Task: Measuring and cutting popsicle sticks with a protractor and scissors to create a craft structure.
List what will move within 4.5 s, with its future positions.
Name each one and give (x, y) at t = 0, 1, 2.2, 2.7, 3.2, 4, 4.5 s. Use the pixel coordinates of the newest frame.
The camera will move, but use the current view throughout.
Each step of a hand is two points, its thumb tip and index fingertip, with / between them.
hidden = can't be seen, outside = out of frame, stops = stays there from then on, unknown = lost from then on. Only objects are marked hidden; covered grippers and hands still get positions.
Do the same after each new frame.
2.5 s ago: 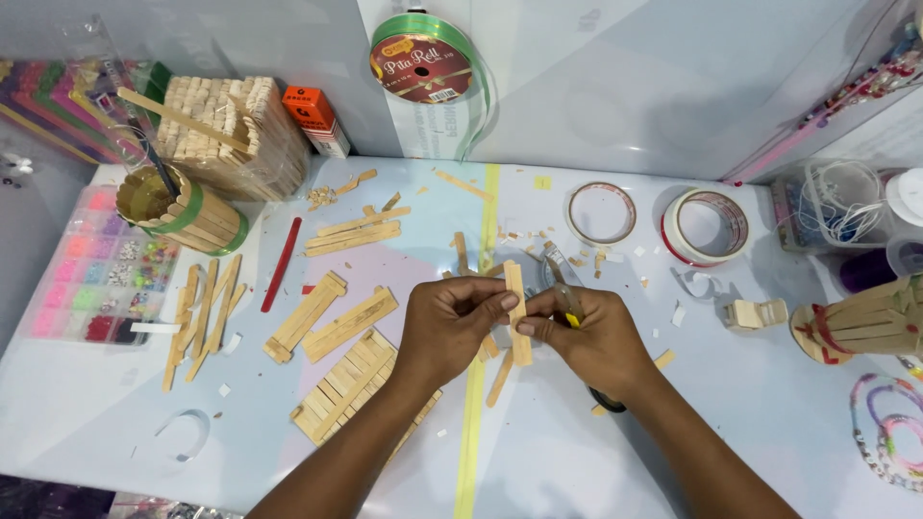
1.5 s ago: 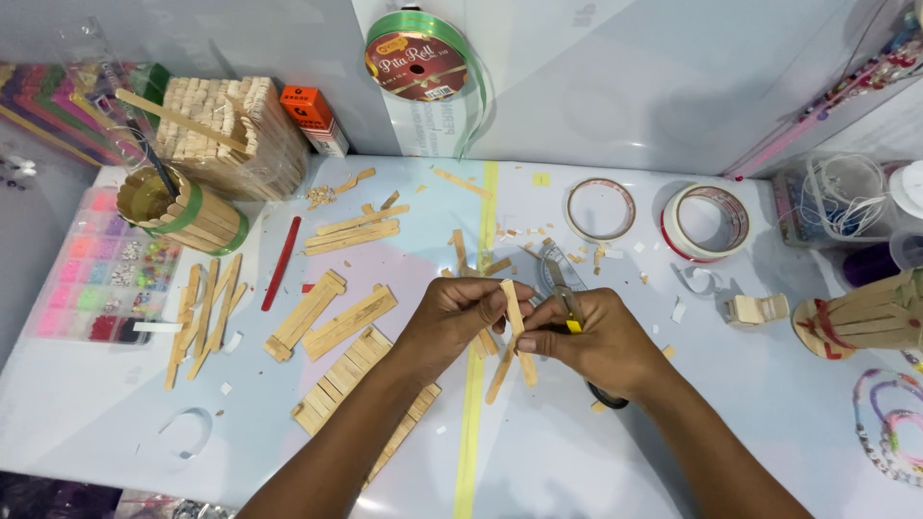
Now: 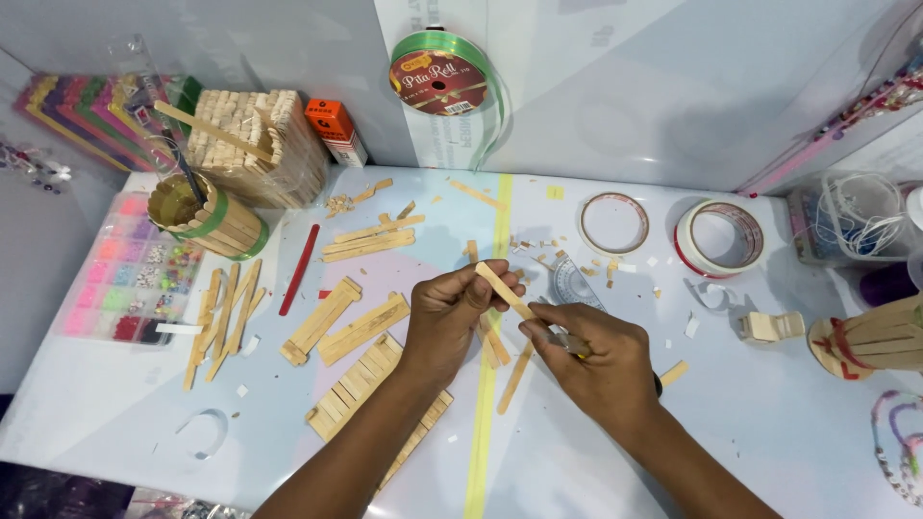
wooden popsicle stick: (512, 300) (514, 297) (522, 298) (523, 331) (487, 293) (522, 322) (484, 293)
yellow utility knife: (574, 345) (566, 355) (577, 351) (567, 357) (653, 274) (656, 294) (656, 294)
black-handled scissors: (655, 382) (655, 382) (655, 382) (655, 382) (655, 382) (655, 382) (596, 360)
left hand: (490, 281)/(506, 264) (491, 281)/(503, 271) (483, 289)/(492, 281) (509, 335)/(522, 331) (488, 300)/(499, 296) (507, 330)/(518, 331) (491, 294)/(497, 302)
right hand: (528, 330)/(533, 308) (532, 328)/(539, 306) (559, 306)/(552, 300) (540, 334)/(531, 330) (669, 300)/(674, 289) (539, 317)/(525, 311) (621, 363)/(613, 334)

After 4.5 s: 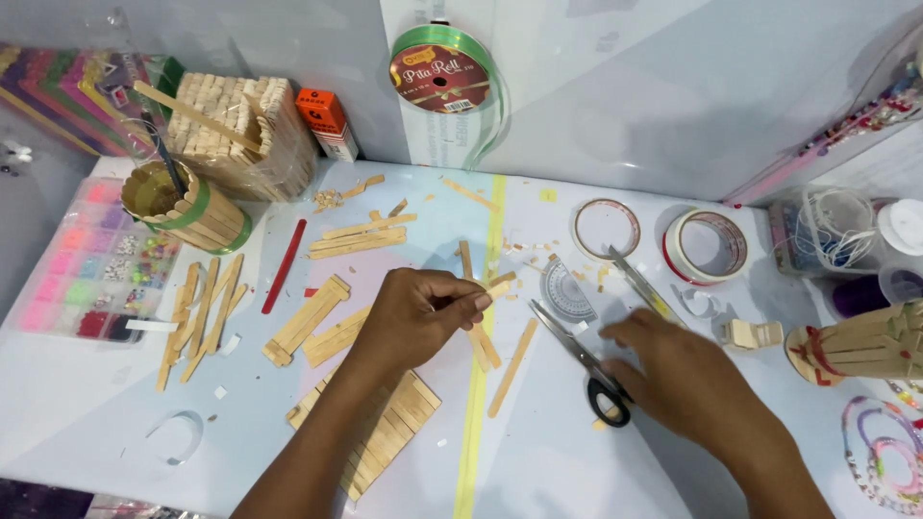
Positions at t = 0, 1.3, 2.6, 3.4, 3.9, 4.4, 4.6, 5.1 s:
wooden popsicle stick: (480, 296) (501, 312) (482, 286) (496, 295) (508, 311) stops
black-handled scissors: (588, 365) (552, 347) (562, 305) (565, 339) (554, 341) stops
left hand: (488, 297)/(492, 305) (498, 313)/(503, 318) (477, 293)/(481, 294) (494, 301)/(495, 309) (505, 315)/(507, 320) stops
right hand: (612, 368)/(605, 339) (552, 391)/(541, 344) (548, 358)/(571, 307) (548, 379)/(545, 347) (542, 384)/(527, 349) stops

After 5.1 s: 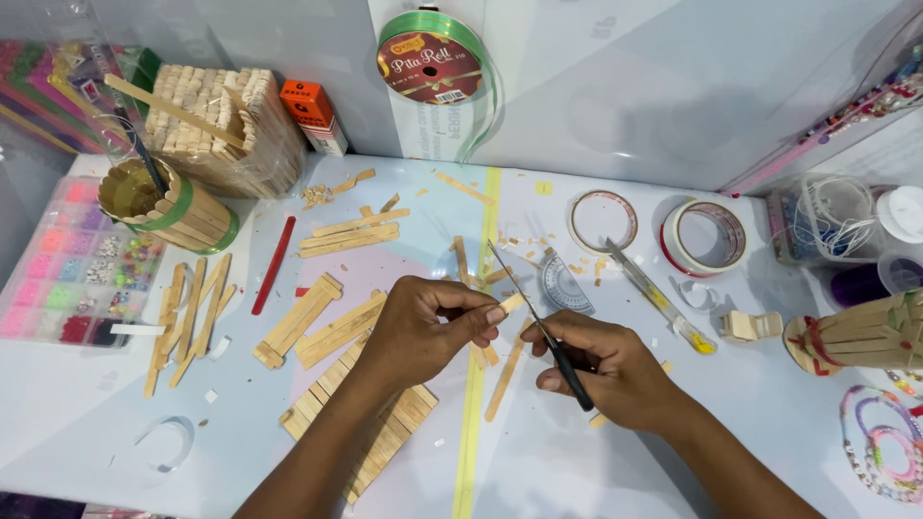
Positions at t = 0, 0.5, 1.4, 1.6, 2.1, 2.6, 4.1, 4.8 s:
wooden popsicle stick: (505, 307) (498, 300) (506, 305) (508, 304) (491, 287) (490, 286) (511, 266) (485, 291)
black-handled scissors: (548, 336) (553, 317) (526, 332) (527, 335) (564, 313) (560, 338) (556, 364) (556, 364)
left hand: (502, 311)/(505, 316) (494, 305)/(498, 308) (505, 308)/(510, 306) (507, 309)/(515, 307) (488, 291)/(496, 293) (487, 292)/(491, 290) (459, 269)/(445, 237) (463, 268)/(478, 261)
right hand: (539, 383)/(525, 341) (546, 362)/(561, 302) (532, 385)/(545, 335) (528, 383)/(544, 363) (544, 356)/(571, 316) (561, 386)/(577, 376) (550, 317)/(542, 309) (523, 337)/(515, 329)

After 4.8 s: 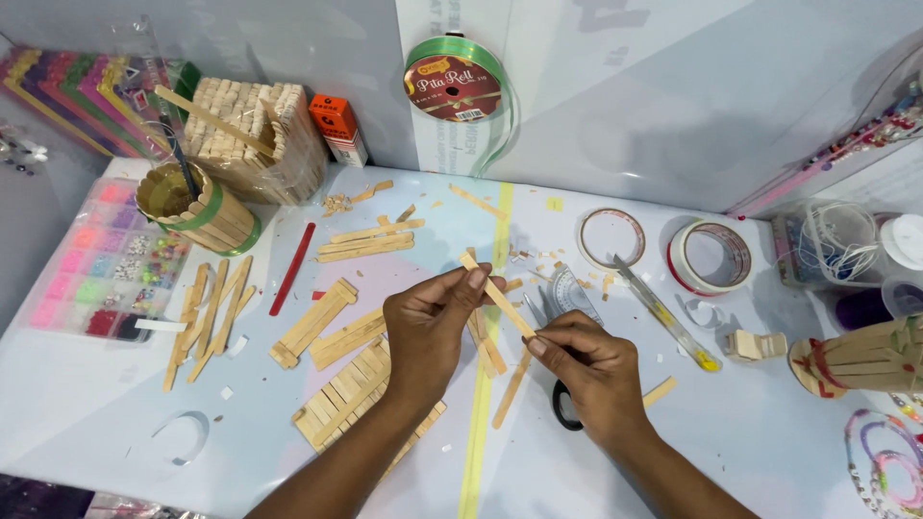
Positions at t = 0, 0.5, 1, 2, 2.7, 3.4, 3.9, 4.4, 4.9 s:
wooden popsicle stick: (499, 298) (492, 311) (480, 355) (507, 393) (501, 393) (500, 395) (496, 385) (487, 367) (486, 358)
black-handled scissors: (562, 375) (562, 375) (564, 358) (570, 382) (562, 383) (561, 382) (572, 351) (597, 332) (579, 342)
left hand: (480, 275)/(493, 270) (487, 287)/(497, 291) (506, 314)/(505, 338) (532, 370)/(528, 383) (527, 374)/(533, 371) (530, 372)/(527, 381) (522, 360)/(511, 376) (503, 331)/(500, 343) (501, 290)/(517, 284)
right hand: (533, 345)/(526, 338) (511, 359)/(503, 350) (574, 403)/(583, 353) (571, 433)/(556, 388) (567, 437)/(548, 392) (567, 435)/(552, 388) (570, 410)/(576, 361) (592, 384)/(601, 338) (587, 377)/(596, 321)

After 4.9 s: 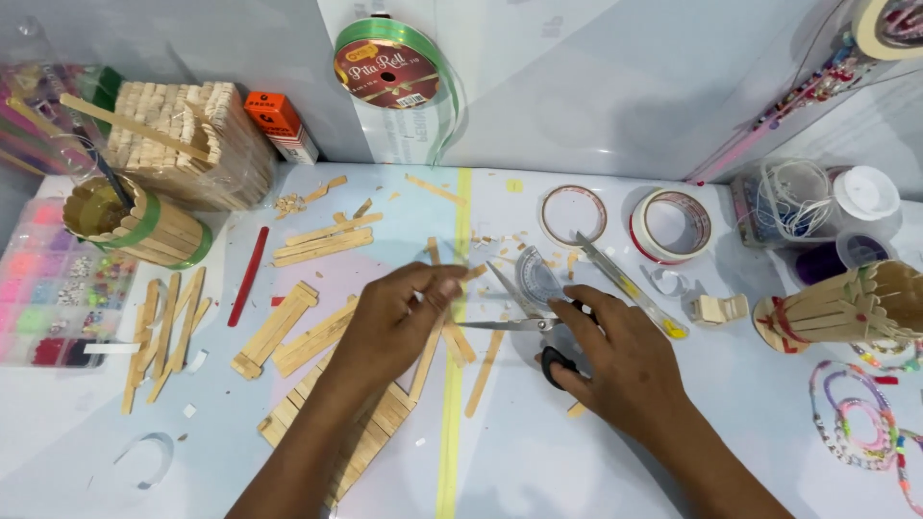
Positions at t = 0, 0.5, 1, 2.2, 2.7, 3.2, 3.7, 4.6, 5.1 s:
black-handled scissors: (542, 324) (528, 335) (535, 335) (597, 294) (618, 276) (629, 276) (624, 273) (610, 277) (612, 278)
wooden popsicle stick: (485, 369) (485, 369) (485, 369) (485, 369) (485, 369) (485, 369) (485, 369) (484, 352) (483, 342)
left hand: (453, 279)/(474, 272) (506, 332)/(508, 335) (495, 332)/(486, 350) (455, 287)/(462, 308) (501, 327)/(504, 323) (557, 376)/(556, 376) (530, 386)/(541, 404) (563, 359)/(546, 346) (469, 367)/(473, 359)
right hand: (555, 358)/(558, 302) (542, 366)/(543, 309) (551, 359)/(551, 305) (608, 317)/(618, 278) (620, 307)/(625, 271) (620, 308)/(639, 270) (609, 315)/(632, 273) (603, 314)/(618, 279) (605, 314)/(618, 279)

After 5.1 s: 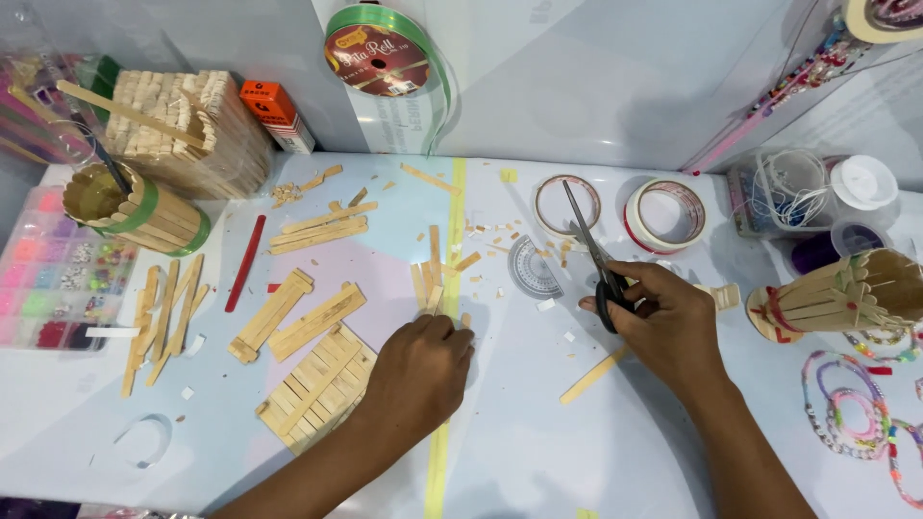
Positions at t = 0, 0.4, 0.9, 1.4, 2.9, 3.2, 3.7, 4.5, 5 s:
black-handled scissors: (598, 262) (599, 261) (602, 262) (603, 262) (573, 263) (560, 260) (547, 255) stops
wooden popsicle stick: (466, 321) (447, 410) (437, 385) (429, 362) stops
left hand: (460, 351)/(464, 344) (482, 327)/(475, 295) (514, 343)/(497, 299) (544, 387)/(509, 326) (474, 273)/(486, 265) (468, 272)/(480, 269) (453, 264)/(465, 266) (443, 291)/(454, 284) (429, 272)/(439, 269)
right hand: (594, 300)/(607, 265) (594, 299)/(608, 263) (598, 299)/(610, 264) (590, 306)/(611, 264) (592, 300)/(584, 263) (586, 297)/(583, 277) (525, 338)/(517, 339) (521, 312)/(513, 301) (486, 289)/(481, 285)

